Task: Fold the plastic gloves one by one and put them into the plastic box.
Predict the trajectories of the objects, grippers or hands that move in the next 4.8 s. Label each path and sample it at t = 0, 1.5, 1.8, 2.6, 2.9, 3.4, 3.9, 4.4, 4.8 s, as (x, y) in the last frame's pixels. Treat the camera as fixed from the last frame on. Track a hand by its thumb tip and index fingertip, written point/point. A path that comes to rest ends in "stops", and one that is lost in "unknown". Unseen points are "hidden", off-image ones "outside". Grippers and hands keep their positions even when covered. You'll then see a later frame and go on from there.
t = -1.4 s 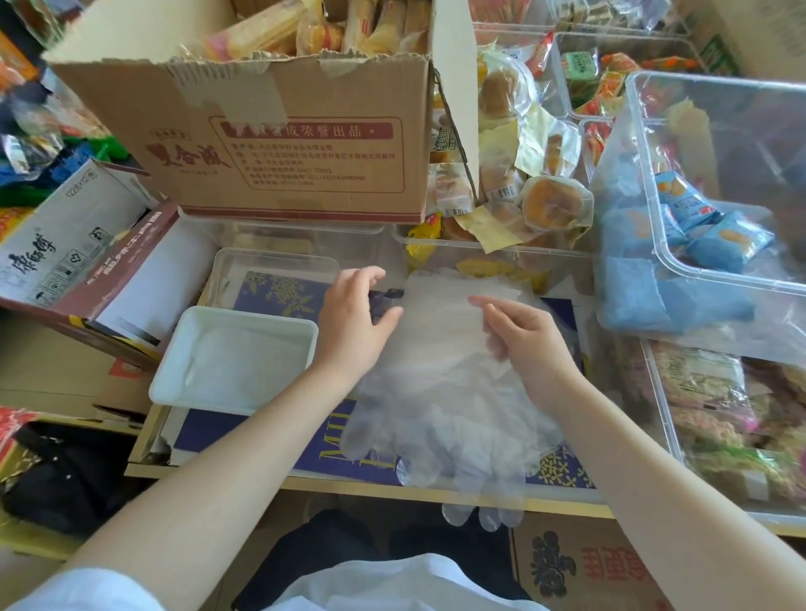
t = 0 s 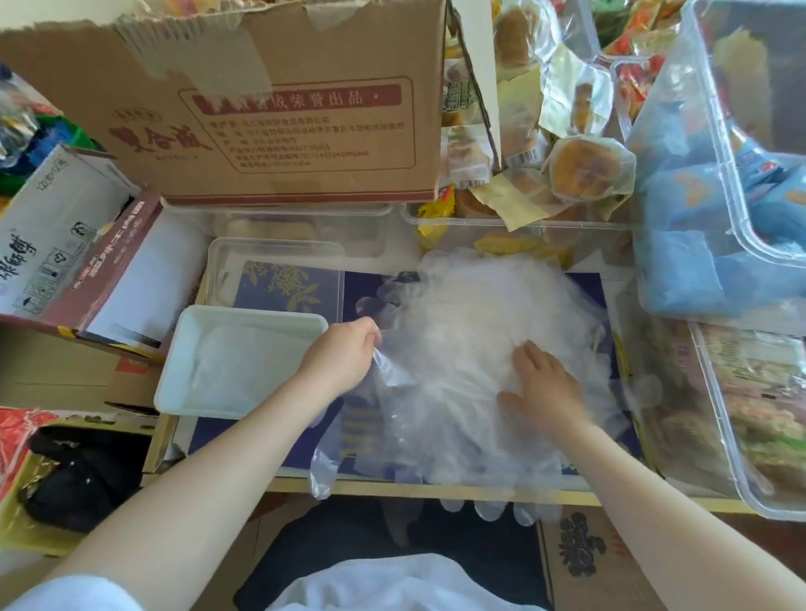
clear plastic gloves: (409, 409) (454, 351) (468, 335) (428, 300) (439, 309) (441, 338) (442, 368) (440, 391) (451, 386)
left hand: (365, 330)/(377, 342) (417, 276)/(432, 288) (366, 257)/(380, 262) (350, 198)/(379, 193) (403, 206)/(439, 208) (437, 244)/(478, 272) (447, 314)/(445, 332) (435, 333)/(427, 348) (438, 330)/(428, 347)
right hand: (503, 384)/(518, 344) (519, 282)/(518, 291) (568, 219)/(566, 234) (502, 321)/(489, 344) (464, 280)/(455, 282) (477, 261)/(469, 268) (469, 337)/(452, 302) (497, 328)/(510, 317) (464, 313)/(468, 322)

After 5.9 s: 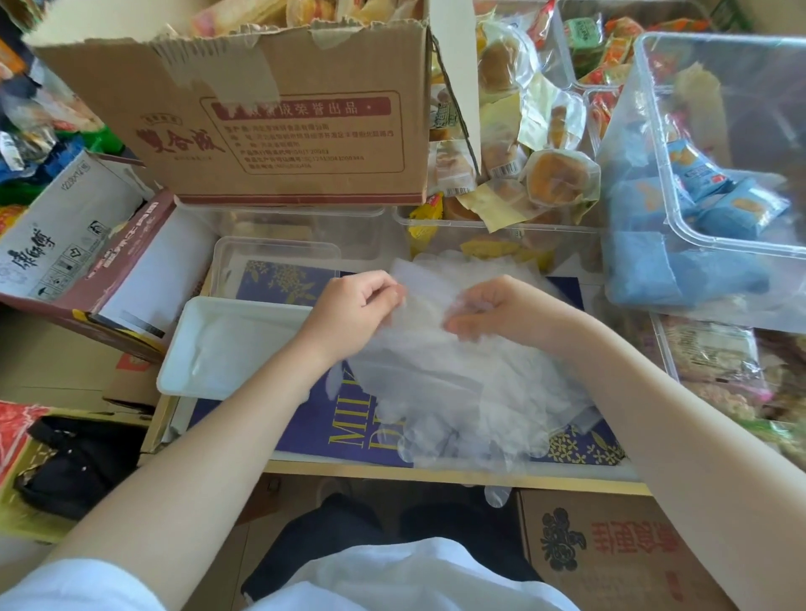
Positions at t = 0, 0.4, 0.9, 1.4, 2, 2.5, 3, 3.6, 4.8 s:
clear plastic gloves: (422, 346) (409, 376) (380, 380) (395, 387) (378, 363) (370, 339) (342, 273) (351, 312) (349, 322)
left hand: (398, 285)/(400, 308) (370, 334)/(377, 354) (348, 312)/(345, 331) (394, 331)/(395, 343) (377, 300)/(378, 313) (344, 270)/(350, 282) (326, 215)/(341, 231) (350, 251)/(372, 273) (334, 265)/(332, 276)
right hand: (443, 325)/(442, 325) (451, 345)/(457, 336) (472, 359)/(495, 324) (471, 327)/(481, 327) (425, 307)/(449, 287) (471, 244)/(470, 253) (352, 319)/(345, 313) (377, 258)/(377, 257) (370, 296)/(378, 292)

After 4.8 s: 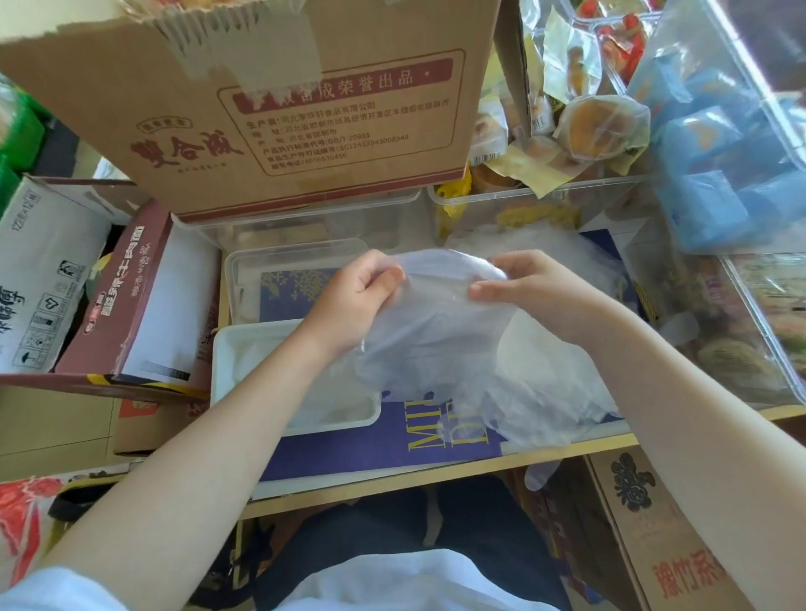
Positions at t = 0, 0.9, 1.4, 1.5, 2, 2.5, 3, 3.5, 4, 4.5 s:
clear plastic gloves: (435, 328) (444, 361) (465, 368) (469, 367) (482, 316) (508, 273) (489, 324) (459, 283) (440, 271) (445, 318)
left hand: (400, 267)/(406, 281) (427, 273)/(429, 285) (458, 292)/(466, 303) (459, 292)/(472, 301) (427, 233)/(438, 245) (473, 216)/(487, 228) (482, 264)/(519, 266) (425, 246)/(455, 242) (411, 231)/(439, 226) (412, 234)/(446, 248)
right hand: (457, 296)/(457, 289) (523, 361)/(530, 328) (581, 355)/(590, 351) (586, 337)/(589, 341) (662, 218)/(656, 227) (561, 226)/(575, 242) (499, 250)/(503, 269) (487, 253)/(496, 270) (493, 234)/(499, 264) (463, 243)/(460, 273)

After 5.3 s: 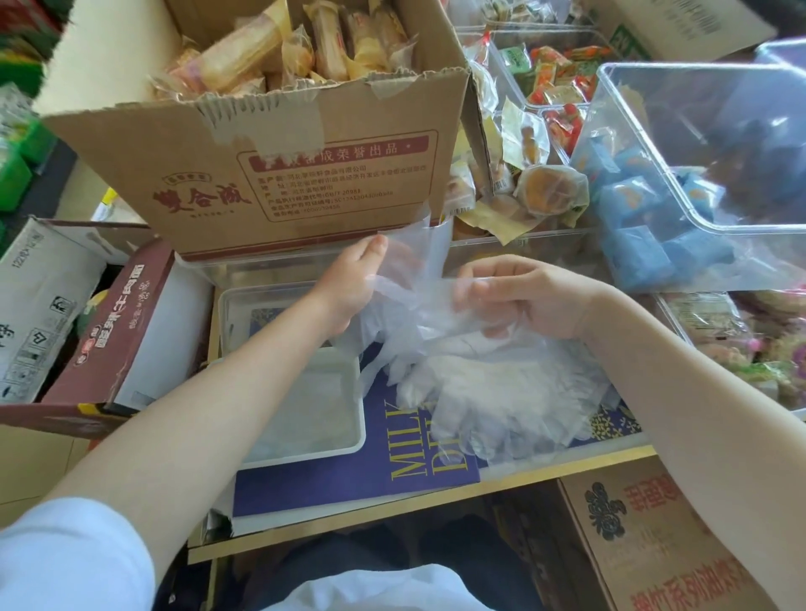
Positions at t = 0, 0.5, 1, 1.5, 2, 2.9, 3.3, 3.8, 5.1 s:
clear plastic gloves: (416, 302) (426, 334) (415, 339) (451, 337) (468, 355) (481, 321) (450, 377) (437, 353) (463, 361)
left hand: (380, 234)/(411, 250) (403, 268)/(417, 273) (411, 278)/(422, 316) (398, 308)/(400, 313) (418, 369)/(414, 367) (462, 347)/(450, 329) (430, 369)/(432, 363) (437, 366)/(422, 352) (417, 348)/(428, 346)
right hand: (469, 293)/(460, 310) (444, 294)/(440, 290) (437, 292)/(456, 291) (512, 277)/(481, 313) (501, 346)/(500, 346) (523, 353)/(513, 341) (479, 360)/(477, 338) (458, 338)/(458, 337) (479, 311)/(478, 327)

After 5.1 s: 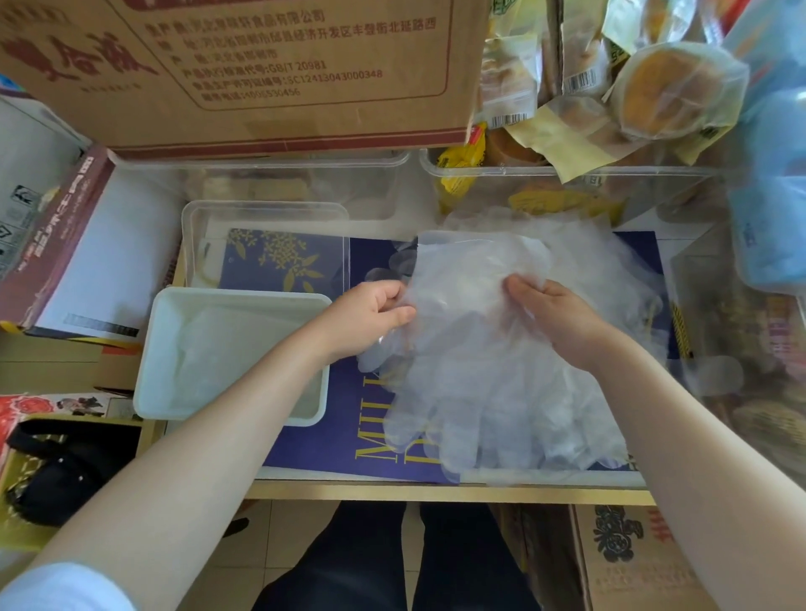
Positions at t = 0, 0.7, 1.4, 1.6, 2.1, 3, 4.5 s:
clear plastic gloves: (466, 340) (462, 320) (485, 291) (479, 293) (487, 287) (466, 323) (444, 330)
left hand: (410, 313)/(423, 314) (405, 290)/(402, 289) (447, 292)/(427, 272) (436, 303)/(426, 270) (423, 275)/(420, 253) (434, 281)/(427, 279) (443, 312)/(425, 251)
right hand: (504, 276)/(496, 299) (506, 335)/(522, 345) (528, 311)/(525, 318) (530, 330)/(507, 329) (521, 315)/(506, 300) (522, 346)/(514, 362) (453, 302)/(471, 322)

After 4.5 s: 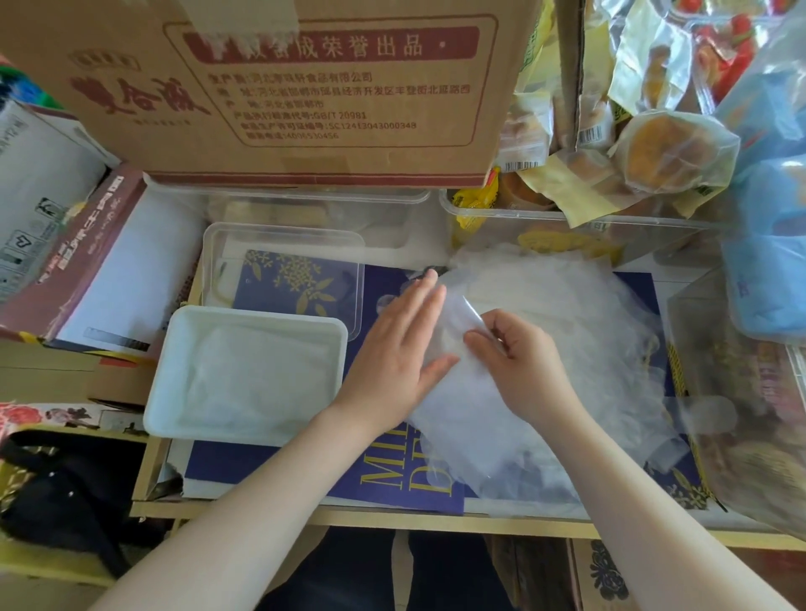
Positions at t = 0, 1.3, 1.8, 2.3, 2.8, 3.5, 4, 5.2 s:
clear plastic gloves: (460, 359) (269, 378) (259, 380) (271, 374) (244, 375) stops
clear plastic glove: hidden hidden hidden hidden (506, 373) (500, 386) (515, 390) (449, 420)
left hand: (459, 342)/(443, 283) (242, 397)/(244, 360) (226, 382)/(254, 325) (237, 390)/(263, 327) (405, 365)/(417, 353) (509, 323)/(510, 323) (474, 306)/(490, 320) (410, 350)/(421, 352)
right hand: (466, 332)/(484, 352) (322, 349)/(324, 334) (306, 425)/(286, 384) (319, 372)/(319, 363) (530, 383)/(576, 366) (547, 405)/(560, 383) (595, 357)/(598, 357) (522, 341)/(534, 323)

